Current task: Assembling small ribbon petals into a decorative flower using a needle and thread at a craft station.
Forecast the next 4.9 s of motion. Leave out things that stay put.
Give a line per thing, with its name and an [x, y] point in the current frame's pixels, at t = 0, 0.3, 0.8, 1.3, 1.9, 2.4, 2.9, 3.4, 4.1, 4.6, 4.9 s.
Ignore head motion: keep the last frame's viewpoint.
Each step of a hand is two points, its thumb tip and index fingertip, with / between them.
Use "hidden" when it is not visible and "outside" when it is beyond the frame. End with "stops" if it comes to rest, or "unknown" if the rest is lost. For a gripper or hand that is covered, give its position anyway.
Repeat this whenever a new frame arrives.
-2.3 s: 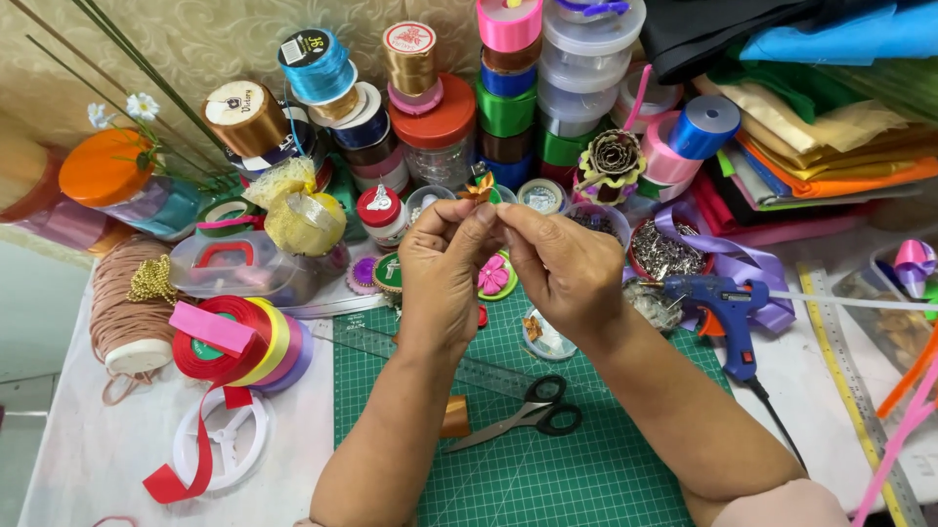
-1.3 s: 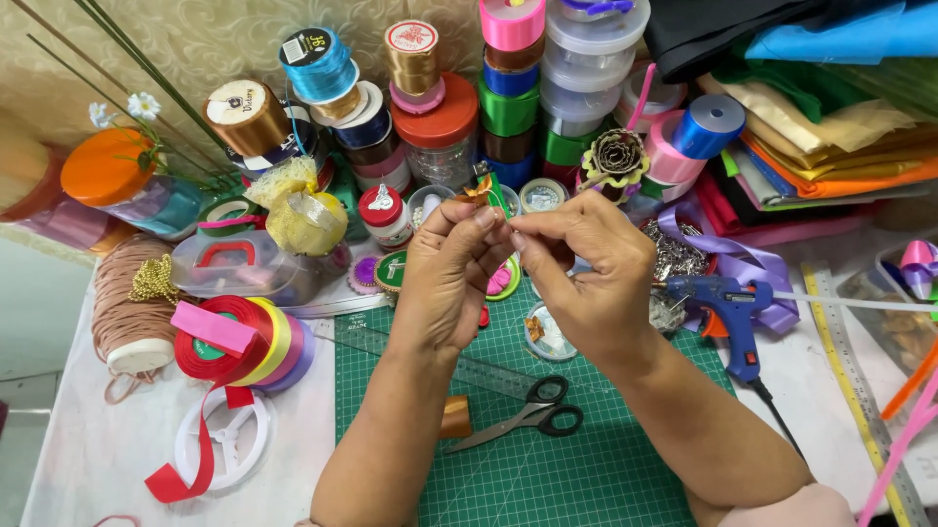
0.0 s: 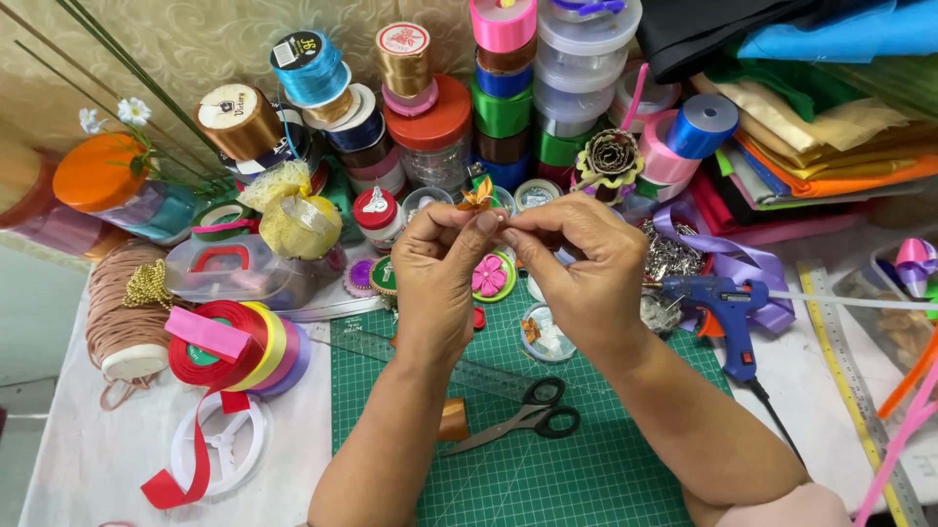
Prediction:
small copper ribbon flower: [478, 196] [473, 198] [471, 202] [510, 233] [508, 243] [510, 256] [514, 255] [515, 251] [521, 248] stops
sewing needle with white thread: [503, 222] [510, 224] [538, 225] [522, 238] [521, 242] hidden hidden hidden hidden hidden [530, 230]
left hand: [490, 213]/[476, 216] [486, 215]/[471, 215] [474, 217]/[465, 210] [500, 238]/[497, 232] [495, 244]/[497, 234] [497, 255]/[500, 249] [504, 261]/[505, 249] [506, 257]/[501, 244] [510, 255]/[506, 243] [515, 247]/[518, 238] [511, 238]/[516, 239]
right hand: [508, 221]/[508, 219] [519, 221]/[521, 216] [544, 238]/[552, 216] [523, 252]/[526, 234] [531, 250]/[529, 241] [529, 267]/[527, 255] [531, 264]/[526, 254] [531, 257]/[528, 249] [524, 260]/[528, 245] [525, 244]/[543, 239] [536, 255]/[538, 238]

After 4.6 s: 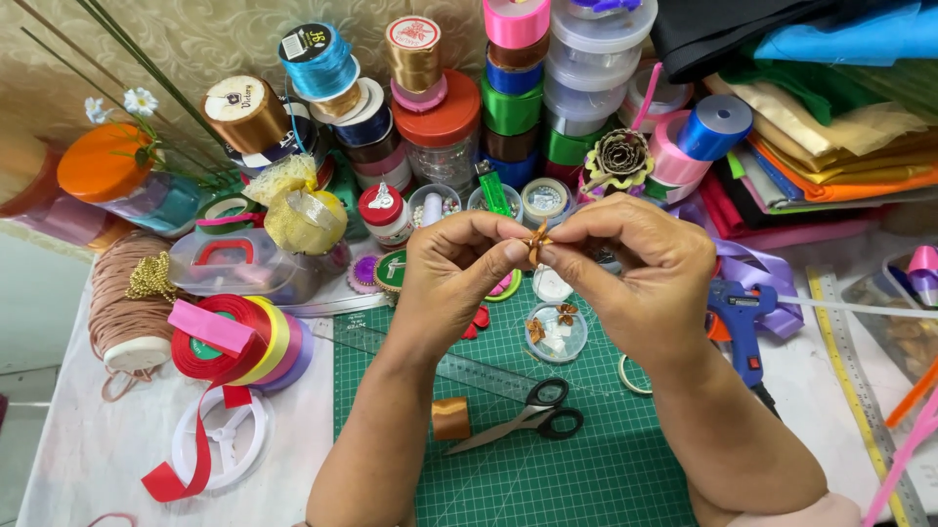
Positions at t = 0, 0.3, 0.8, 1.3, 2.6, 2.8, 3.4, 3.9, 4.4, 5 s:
small copper ribbon flower: [536, 244] [534, 242] [550, 265] [571, 317] [434, 247] [444, 237] [499, 247] [512, 252] [508, 248] [504, 249]
sewing needle with white thread: hidden [541, 230] [559, 235] [562, 286] [689, 225] [700, 219] [516, 245] [532, 236] [622, 170] [657, 189]
left hand: [525, 247]/[528, 239] [521, 238]/[526, 239] [537, 256]/[538, 259] [567, 301]/[568, 294] [423, 248]/[440, 242] [432, 236]/[454, 226] [485, 239]/[501, 238] [496, 239]/[510, 240] [492, 241]/[503, 238] [489, 240]/[495, 241]
right hand: [536, 245]/[554, 240] [547, 256]/[549, 239] [563, 231]/[548, 211] [564, 263]/[551, 282] unknown

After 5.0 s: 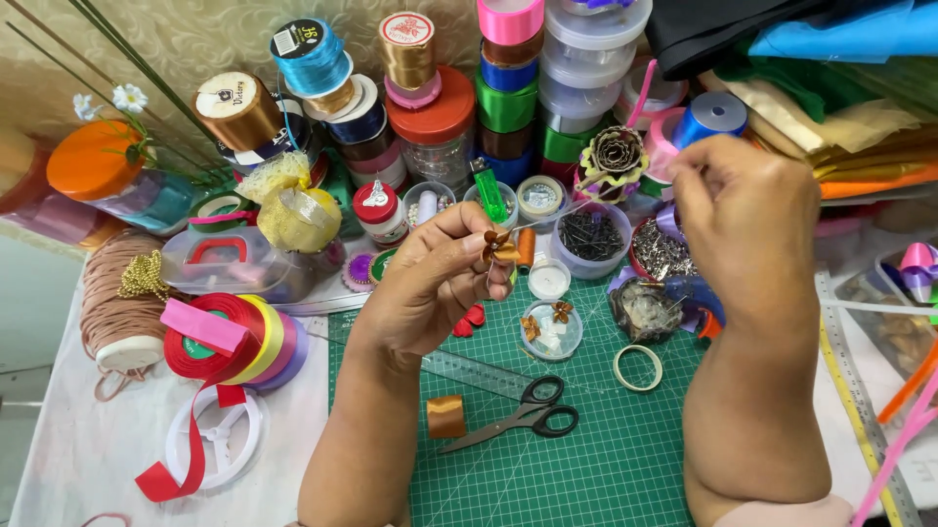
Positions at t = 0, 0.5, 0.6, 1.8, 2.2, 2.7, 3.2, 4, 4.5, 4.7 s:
small copper ribbon flower: [498, 247] [503, 235] [504, 235] [483, 200] [484, 200] [511, 228] [518, 239] [494, 244] stops
sewing needle with white thread: [652, 187] [500, 252] [499, 252] [488, 241] [493, 242] [550, 220] [549, 231] [522, 247] [564, 185] [564, 181]
left hand: [484, 238]/[489, 240] [484, 229]/[488, 230] [487, 229]/[490, 230] [459, 202]/[470, 202] [462, 202]/[470, 204] [494, 222]/[497, 226] [501, 229]/[506, 235] [478, 235]/[484, 242] [476, 234]/[490, 238] [477, 234]/[493, 239]
right hand: [680, 157]/[671, 158] [514, 255]/[509, 254] [511, 250]/[509, 249] [509, 234]/[506, 235] [503, 238]/[497, 251] [568, 211]/[573, 220] [570, 220]/[574, 230] [516, 278]/[505, 281] [585, 170]/[578, 171] [580, 170]/[576, 172]

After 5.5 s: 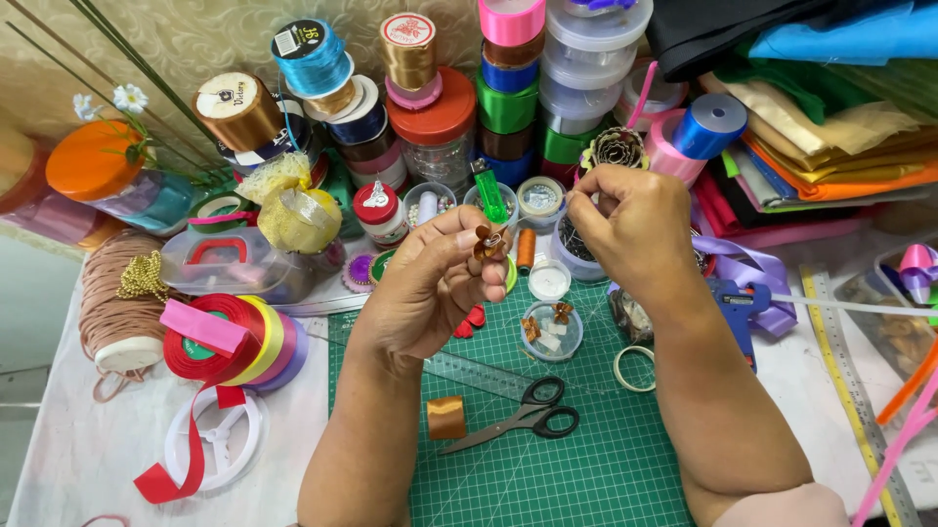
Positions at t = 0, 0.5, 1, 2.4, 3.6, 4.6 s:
small copper ribbon flower: [491, 243] [520, 240] [518, 240] [533, 256] [530, 253] [536, 273]
sewing needle with white thread: [564, 201] [532, 234] [530, 234] [548, 244] [553, 233] [581, 206]
left hand: [477, 233]/[488, 240] [504, 231]/[513, 235] [503, 231]/[516, 235] [522, 249]/[531, 256] [516, 244]/[528, 250] [520, 258]/[532, 262]
right hand: [578, 195]/[569, 200] [538, 242]/[536, 226] [541, 256]/[537, 237] [563, 229]/[556, 232] [568, 238]/[557, 226] [601, 186]/[591, 188]

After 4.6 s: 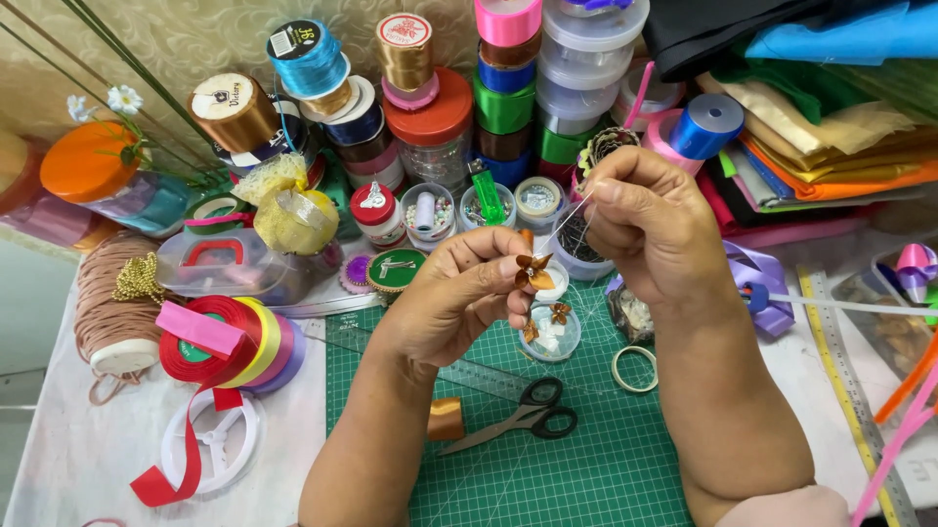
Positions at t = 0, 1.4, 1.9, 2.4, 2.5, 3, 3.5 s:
small copper ribbon flower: [533, 274] [510, 251] [522, 233] [520, 243] [519, 242] [511, 238] [495, 247]
sewing needle with white thread: [579, 206] [552, 229] [536, 239] [528, 238] [527, 240] [521, 247] [515, 254]
left hand: [517, 260]/[529, 264] [494, 240]/[506, 242] [496, 230]/[511, 212] [512, 240]/[514, 227] [513, 241]/[514, 228] [507, 237]/[507, 227] [490, 241]/[492, 234]
right hand: [598, 187]/[588, 188] [565, 239]/[550, 217] [538, 240]/[538, 244] [537, 246]/[529, 248] [535, 248]/[527, 248] [528, 256]/[519, 240] [523, 270]/[520, 275]

